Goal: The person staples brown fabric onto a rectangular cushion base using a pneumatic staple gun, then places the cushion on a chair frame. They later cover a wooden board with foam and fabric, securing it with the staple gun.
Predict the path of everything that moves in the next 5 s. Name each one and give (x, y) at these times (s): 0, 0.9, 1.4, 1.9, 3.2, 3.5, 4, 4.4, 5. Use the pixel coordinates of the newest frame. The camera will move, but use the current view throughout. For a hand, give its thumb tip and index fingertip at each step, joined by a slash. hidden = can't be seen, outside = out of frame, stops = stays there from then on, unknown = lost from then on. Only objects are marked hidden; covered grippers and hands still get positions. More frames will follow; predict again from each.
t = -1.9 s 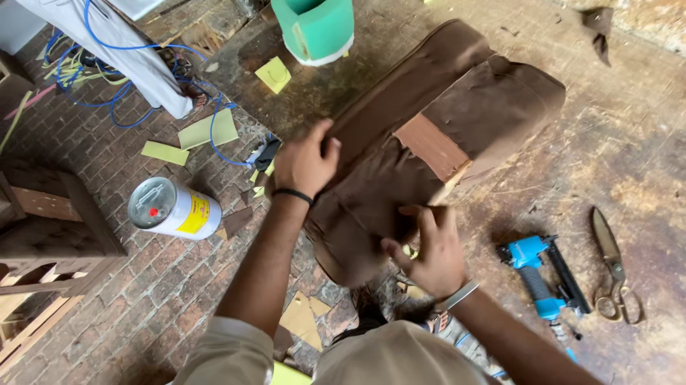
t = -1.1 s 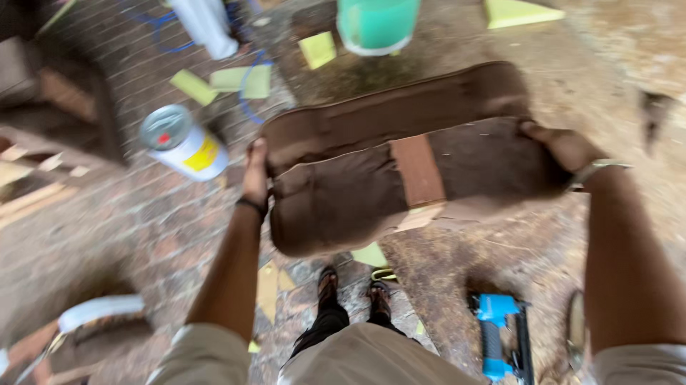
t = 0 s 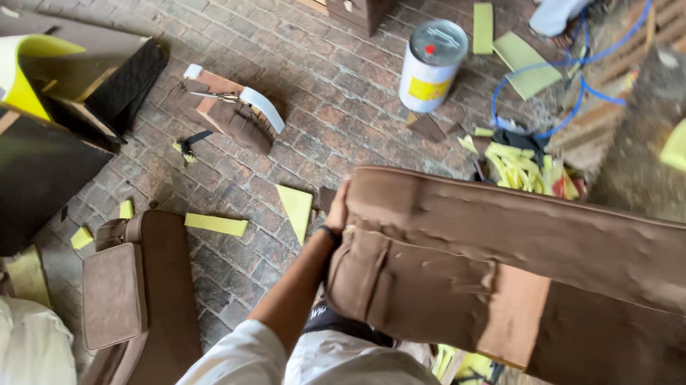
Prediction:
brown upholstered armrest base: (514, 273) (379, 124) (372, 98) (367, 110) (314, 149) stops
flat brown rectangular cushion: hidden outside outside outside outside outside outside outside (310, 36)
left hand: (346, 181)/(368, 182) (205, 75)/(217, 70) (241, 66)/(248, 64) (272, 95)/(276, 97) outside outside outside outside (315, 66)/(311, 79)
right hand: (680, 269)/(656, 271) outside outside (348, 6)/(350, 20) outside outside outside outside (337, 36)/(338, 35)

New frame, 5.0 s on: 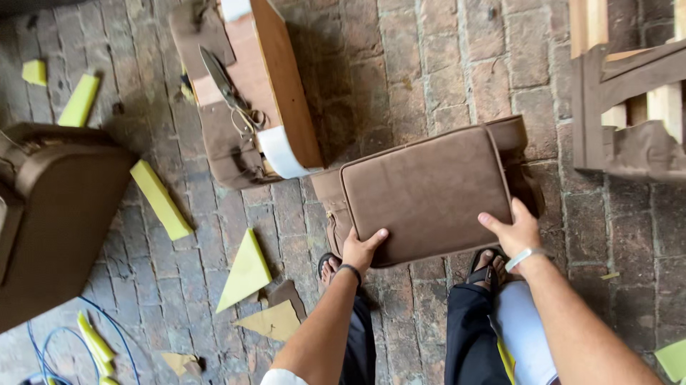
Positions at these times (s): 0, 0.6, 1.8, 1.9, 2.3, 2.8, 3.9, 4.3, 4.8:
left hand: (384, 231)/(371, 219) (383, 228)/(369, 225) (388, 206)/(388, 181) (384, 210)/(386, 181) (377, 183)/(348, 175) (375, 184)/(354, 179) (374, 185)/(354, 180) (411, 194)/(382, 159) (406, 196)/(394, 166)
right hand: (480, 217)/(493, 203) (482, 214)/(499, 198) (439, 230)/(428, 174) (439, 228)/(427, 173) (449, 185)/(471, 137) (461, 162)/(485, 151) (464, 160)/(488, 153) (461, 163)/(480, 126) (428, 229)/(417, 188)

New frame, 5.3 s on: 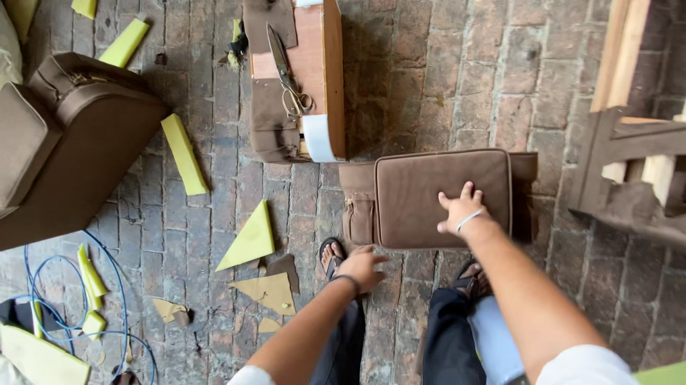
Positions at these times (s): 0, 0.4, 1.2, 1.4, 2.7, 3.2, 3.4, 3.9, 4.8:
large brass-handled scissors: (287, 77) (287, 77) (287, 77) (287, 77) (287, 77) (287, 77) (287, 77) (284, 73) (432, 202)
left hand: (383, 277)/(387, 257) (233, 358)/(237, 340) outside outside (90, 274)/(107, 259) (139, 138)/(153, 133) (189, 113)/(198, 114) (202, 88)/(209, 91) (239, 144)/(242, 146)
right hand: (442, 228)/(445, 199) (461, 371)/(466, 355) outside outside (244, 337)/(252, 324) (257, 161)/(270, 154) (261, 129)/(279, 119) (285, 91)/(297, 75) (398, 203)/(421, 219)

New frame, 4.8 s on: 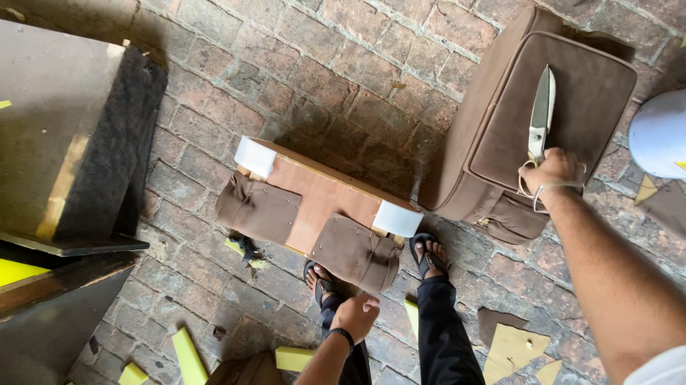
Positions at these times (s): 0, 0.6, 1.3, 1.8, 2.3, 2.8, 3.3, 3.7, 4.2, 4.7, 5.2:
plywood box with white foam edges: (319, 209) (319, 209) (324, 208) (327, 214) (299, 256) (403, 356) outside outside hidden outside outside
left hand: (376, 309)/(375, 305) (333, 278)/(333, 271) (257, 189)/(245, 172) (252, 178)/(244, 178) (154, 232)/(180, 246) (90, 296)/(149, 279) outside unknown
right hand: (518, 171)/(548, 154) (406, 269)/(417, 259) (371, 241)/(394, 236) (371, 246)/(392, 243) (394, 276)/(402, 278) outside outside outside unknown

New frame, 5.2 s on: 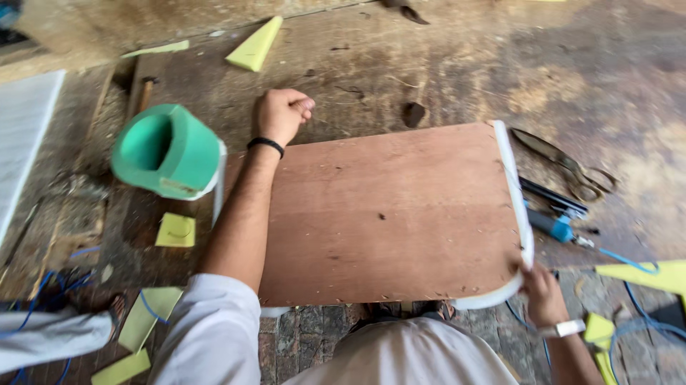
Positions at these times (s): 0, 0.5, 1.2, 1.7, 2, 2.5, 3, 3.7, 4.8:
plywood box with white foam edges: (375, 219) (371, 212) (371, 212) (373, 208) (370, 213) (395, 172) (422, 162) (392, 174) (373, 192)
length of dark brown thread: (462, 175) (384, 156) (437, 179) (452, 214) (452, 214) (452, 214) (452, 214) hidden hidden
left hand: (311, 103)/(317, 105) (388, 193)/(381, 189) (400, 236)/(403, 238) (428, 342)/(399, 316) (531, 296)/(456, 266) (407, 310)/(348, 280) (315, 254)/(302, 252) (443, 208)/(415, 186) (368, 270)/(381, 250)
right hand: (524, 264)/(511, 263) (539, 202)/(536, 205) (532, 273)/(526, 272) (500, 160)/(499, 130) (468, 144)/(473, 118) (517, 210)/(535, 191) (515, 255)/(528, 231) (474, 306)/(461, 269) (504, 143)/(496, 131)

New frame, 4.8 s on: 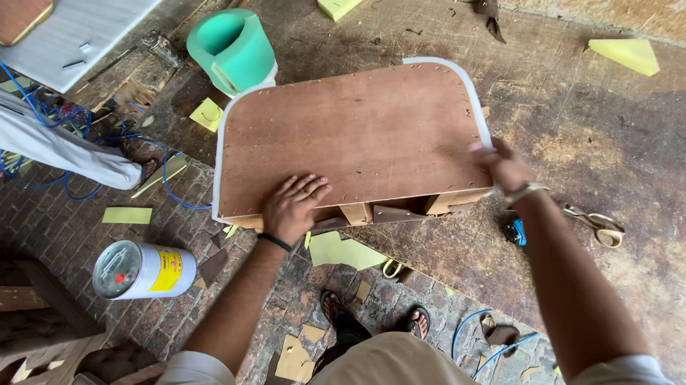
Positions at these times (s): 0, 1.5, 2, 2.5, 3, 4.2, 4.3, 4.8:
plywood box with white foam edges: (354, 144) (424, 175) (398, 167) (394, 162) (403, 158) (403, 158) (403, 158) hidden
blue pneumatic staple gun: (517, 230) (517, 230) (584, 271) (589, 278) (589, 278) hidden hidden hidden
left hand: (310, 196)/(328, 185) (400, 228)/(403, 220) (408, 207)/(402, 205) (414, 198)/(402, 201) (437, 204)/(423, 154) (195, 227)/(193, 218) (155, 264)/(151, 255) outside
right hand: (477, 152)/(484, 145) (527, 267)/(563, 256) (580, 278)/(575, 275) (484, 249)/(515, 213) (469, 247)/(518, 206) (242, 210)/(244, 173) (203, 226)/(199, 194) (159, 278)/(159, 263)

